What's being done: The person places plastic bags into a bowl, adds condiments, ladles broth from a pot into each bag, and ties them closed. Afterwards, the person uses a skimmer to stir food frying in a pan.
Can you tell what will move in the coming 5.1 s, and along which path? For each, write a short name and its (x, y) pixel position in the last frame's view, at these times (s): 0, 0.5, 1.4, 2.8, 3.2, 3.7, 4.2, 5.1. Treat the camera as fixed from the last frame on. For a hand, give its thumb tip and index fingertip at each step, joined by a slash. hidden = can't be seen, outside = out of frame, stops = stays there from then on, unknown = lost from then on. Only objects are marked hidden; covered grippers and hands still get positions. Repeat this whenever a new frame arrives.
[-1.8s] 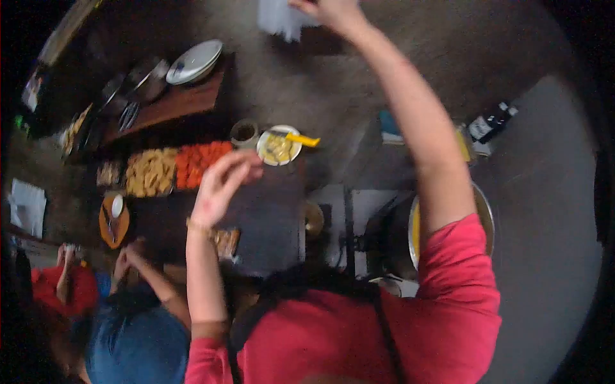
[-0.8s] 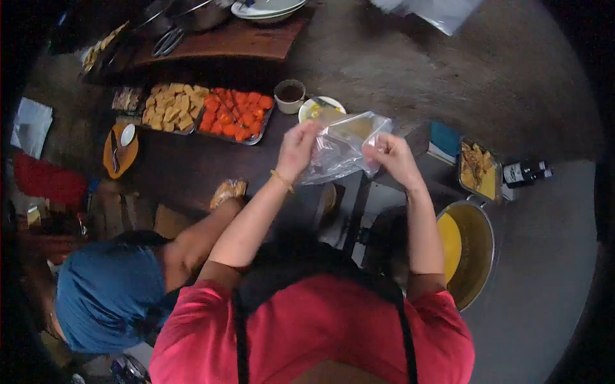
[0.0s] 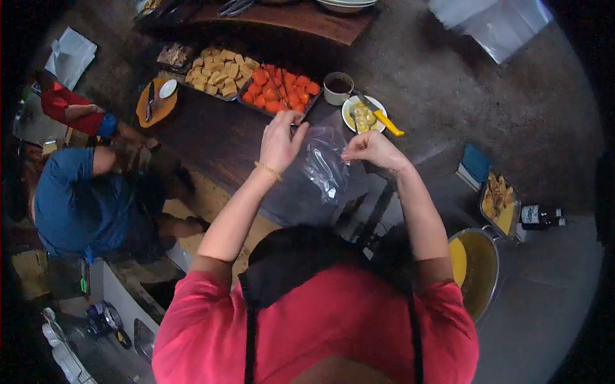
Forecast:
clear plastic bag: (325, 161) (335, 179) (273, 89) (308, 120) (306, 108) (330, 108) (328, 103) (315, 140)
white bowl with blue flower pattern: (346, 2) (346, 2) outside (301, 121) (300, 110) (333, 106) (329, 98) (318, 135)
left hand: (307, 124)/(302, 120) (335, 177)/(329, 185) (242, 107)/(249, 81) (301, 147)/(304, 146) (293, 127)/(296, 125) (311, 110)/(319, 110) (305, 109)/(312, 110) (304, 122)/(309, 124)
right hand: (345, 159)/(347, 159) (325, 192)/(340, 186) outside (321, 143)/(323, 139) (313, 118)/(321, 103) (308, 106)/(321, 96) (304, 93)/(312, 87) (365, 135)/(367, 135)

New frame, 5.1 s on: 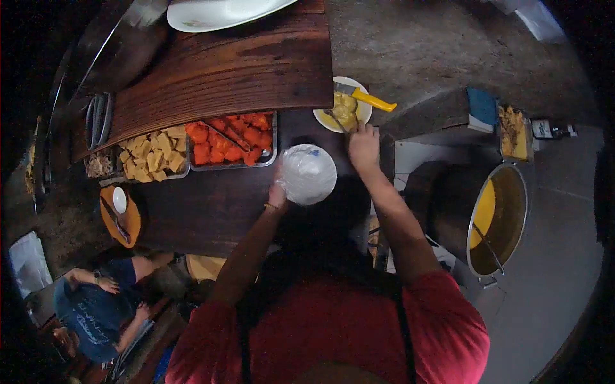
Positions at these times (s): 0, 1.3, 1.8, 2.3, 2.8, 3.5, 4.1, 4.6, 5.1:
clear plastic bag: (305, 176) (305, 174) (308, 163) (317, 153) (319, 150) (314, 149) (314, 149) (308, 156) (301, 165)
white bowl with blue flower pattern: (307, 175) (308, 173) (310, 162) (320, 153) (322, 150) (316, 148) (316, 148) (311, 155) (306, 162)
metal condiment spoon: (337, 121) (360, 105) (363, 121) (356, 119) (350, 128) (354, 122) (337, 140) (356, 128) (343, 115)
left hand: (280, 165)/(284, 157) (276, 161)/(282, 154) (287, 152)/(288, 149) (298, 138)/(300, 138) (298, 134)/(308, 135) (294, 137)/(295, 135) (294, 137)/(296, 135) (282, 150)/(287, 146) (276, 155)/(289, 149)
right hand: (355, 137)/(356, 134) (378, 102)/(387, 99) (373, 141)/(376, 139) (376, 143)/(369, 129) (371, 143)/(366, 135) (367, 139)/(362, 125) (360, 154)/(354, 144) (368, 143)/(367, 136) (358, 122)/(366, 114)

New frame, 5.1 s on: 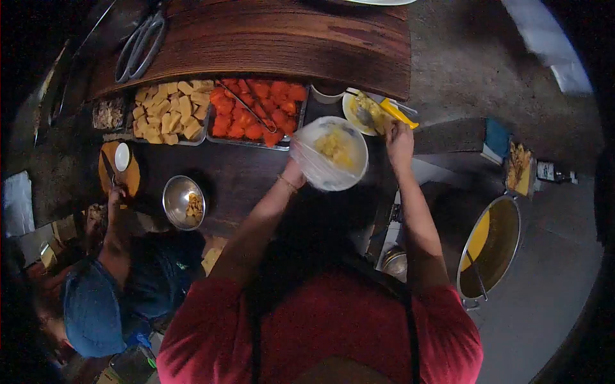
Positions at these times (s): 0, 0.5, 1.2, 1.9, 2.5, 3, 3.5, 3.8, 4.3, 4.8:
clear plastic bag: (326, 156) (308, 175) (283, 161) (302, 124) (302, 174) (374, 200) (410, 189) (395, 176) (401, 188) (422, 200)
white bowl with blue flower pattern: (332, 154) (312, 173) (287, 158) (306, 122) (307, 174) (380, 198) (413, 190) (398, 176) (404, 188) (425, 198)
long-handled metal ladle: hidden hidden hidden hidden (496, 279) (510, 272) (532, 280) (500, 256) (534, 246) (512, 264)
metal condiment spoon: (370, 118) hidden hidden hidden (348, 107) stops
metal sauce spoon: (402, 107) (402, 107) (360, 104) (395, 104) (348, 78) stops
left hand: (305, 140)/(317, 137) (277, 158)/(288, 159) (258, 151)/(266, 146) (278, 117)/(281, 110) (286, 160)/(294, 158) (374, 191)/(371, 184) (417, 175)/(410, 172) (398, 164)/(391, 162) (406, 177)/(396, 172) (427, 181)/(420, 183)
right hand: (387, 126)/(396, 121) (344, 96)/(350, 94) (360, 96)/(356, 96) (371, 101)/(369, 98) (493, 266)/(496, 269) (513, 279)/(512, 282) (531, 279)/(528, 278) (493, 257)/(494, 254) (542, 228)/(537, 228) (489, 267)/(490, 258)

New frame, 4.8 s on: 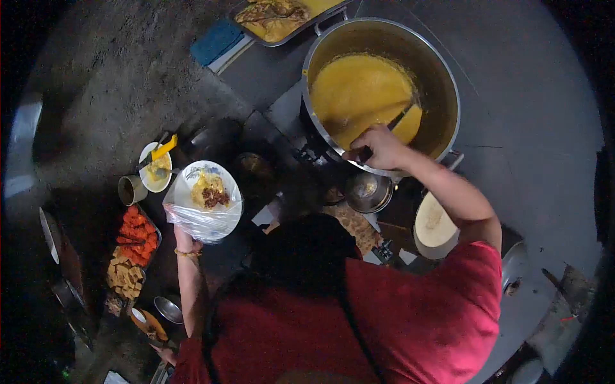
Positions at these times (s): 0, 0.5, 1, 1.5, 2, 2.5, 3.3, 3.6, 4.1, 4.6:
clear plastic bag: (203, 207) (199, 208) (205, 209) (203, 218) (209, 214) (210, 214) (211, 209) (210, 211) (210, 206) (213, 194)
white bowl with blue flower pattern: (207, 201) (204, 202) (210, 202) (206, 211) (213, 205) (214, 205) (215, 201) (214, 204) (215, 199) (218, 191)
long-handled metal ladle: (394, 122) (317, 105) (369, 109) (304, 95) (384, 129) (324, 196) (335, 252) (377, 183) (320, 327) (396, 292)
left hand: (175, 207)/(190, 199) (173, 211)/(187, 201) (174, 210)/(190, 201) (174, 222)/(187, 215) (171, 211)/(194, 201) (170, 210)/(196, 200) (172, 207)/(196, 199) (171, 206)/(194, 196) (168, 202)/(201, 190) (176, 186)/(203, 189)
right hand: (364, 161)/(350, 151) (302, 49)/(313, 67) (345, 119)/(335, 111) (270, 88)/(280, 91) (363, 172)/(345, 169) (307, 249)/(340, 239) (332, 293)/(365, 291) (341, 226)/(325, 221) (317, 358)/(346, 360) (462, 335)/(441, 337)

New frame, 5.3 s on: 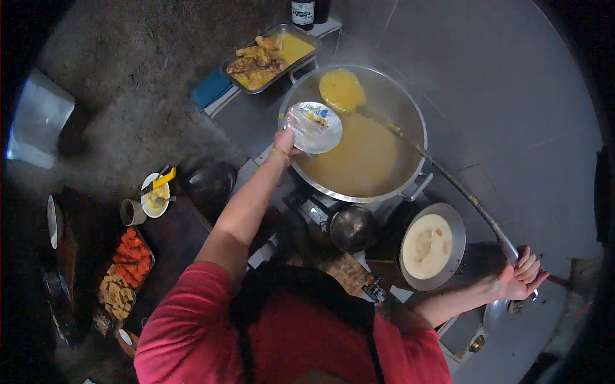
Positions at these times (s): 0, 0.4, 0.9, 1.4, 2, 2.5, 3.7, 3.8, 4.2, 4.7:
clear plastic bag: (310, 128) (262, 167) (253, 158) (258, 156) (316, 136) (308, 132) (320, 129) (315, 128) (298, 136) (326, 128)
white bowl with blue flower pattern: (314, 128) (267, 165) (258, 155) (261, 154) (321, 135) (313, 131) (324, 128) (319, 127) (301, 135) (329, 127)
long-handled metal ladle: (444, 173) (424, 179) (399, 171) (403, 176) (435, 189) (397, 177) (411, 174) (389, 165) (410, 166) (430, 162)
left hand: (291, 114)/(300, 129) (235, 150)/(250, 159) (225, 147)/(240, 151) (230, 143)/(244, 151) (296, 122)/(307, 134) (287, 121)/(293, 130) (295, 115)/(306, 125) (292, 112)/(300, 124) (277, 122)/(285, 136) (309, 113)/(315, 127)
right hand: (547, 273)/(527, 284) (526, 229)/(511, 244) (411, 212)/(418, 210) (470, 198)/(457, 211) (516, 332)/(502, 329) (428, 179)/(421, 180) (446, 213)/(440, 205) (417, 164)/(409, 169) (489, 209)/(476, 219) (521, 247)/(506, 255)

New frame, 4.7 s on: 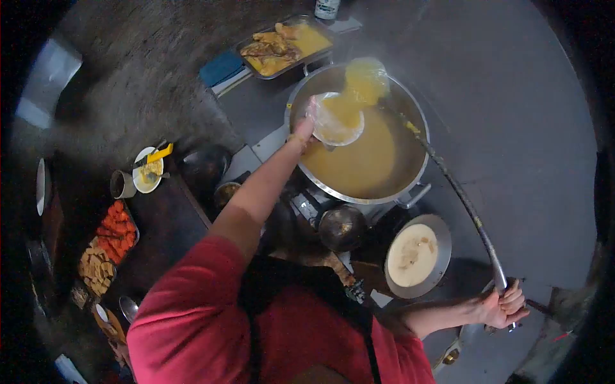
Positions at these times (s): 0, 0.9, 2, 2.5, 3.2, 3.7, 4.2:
clear plastic bag: (334, 120) (210, 226) (177, 255) (158, 274) (163, 277) (168, 275) (169, 270)
white bowl with blue flower pattern: (337, 119) (214, 224) (190, 257) (172, 269) stops
long-handled metal ladle: (450, 178) (296, 150) (281, 163) stops
left hand: (314, 101)/(323, 116) (187, 208)/(203, 207) (170, 247)/(178, 249) (167, 266)/(154, 260) (172, 280)/(160, 275) (181, 266)/(174, 261) (177, 279)/(167, 274)
right hand: (527, 310)/(508, 314) (262, 140)/(270, 131) (156, 242)/(160, 243) (156, 265)/(155, 263) (165, 276)/(164, 280) (165, 273)/(159, 268) (175, 276)/(170, 274)

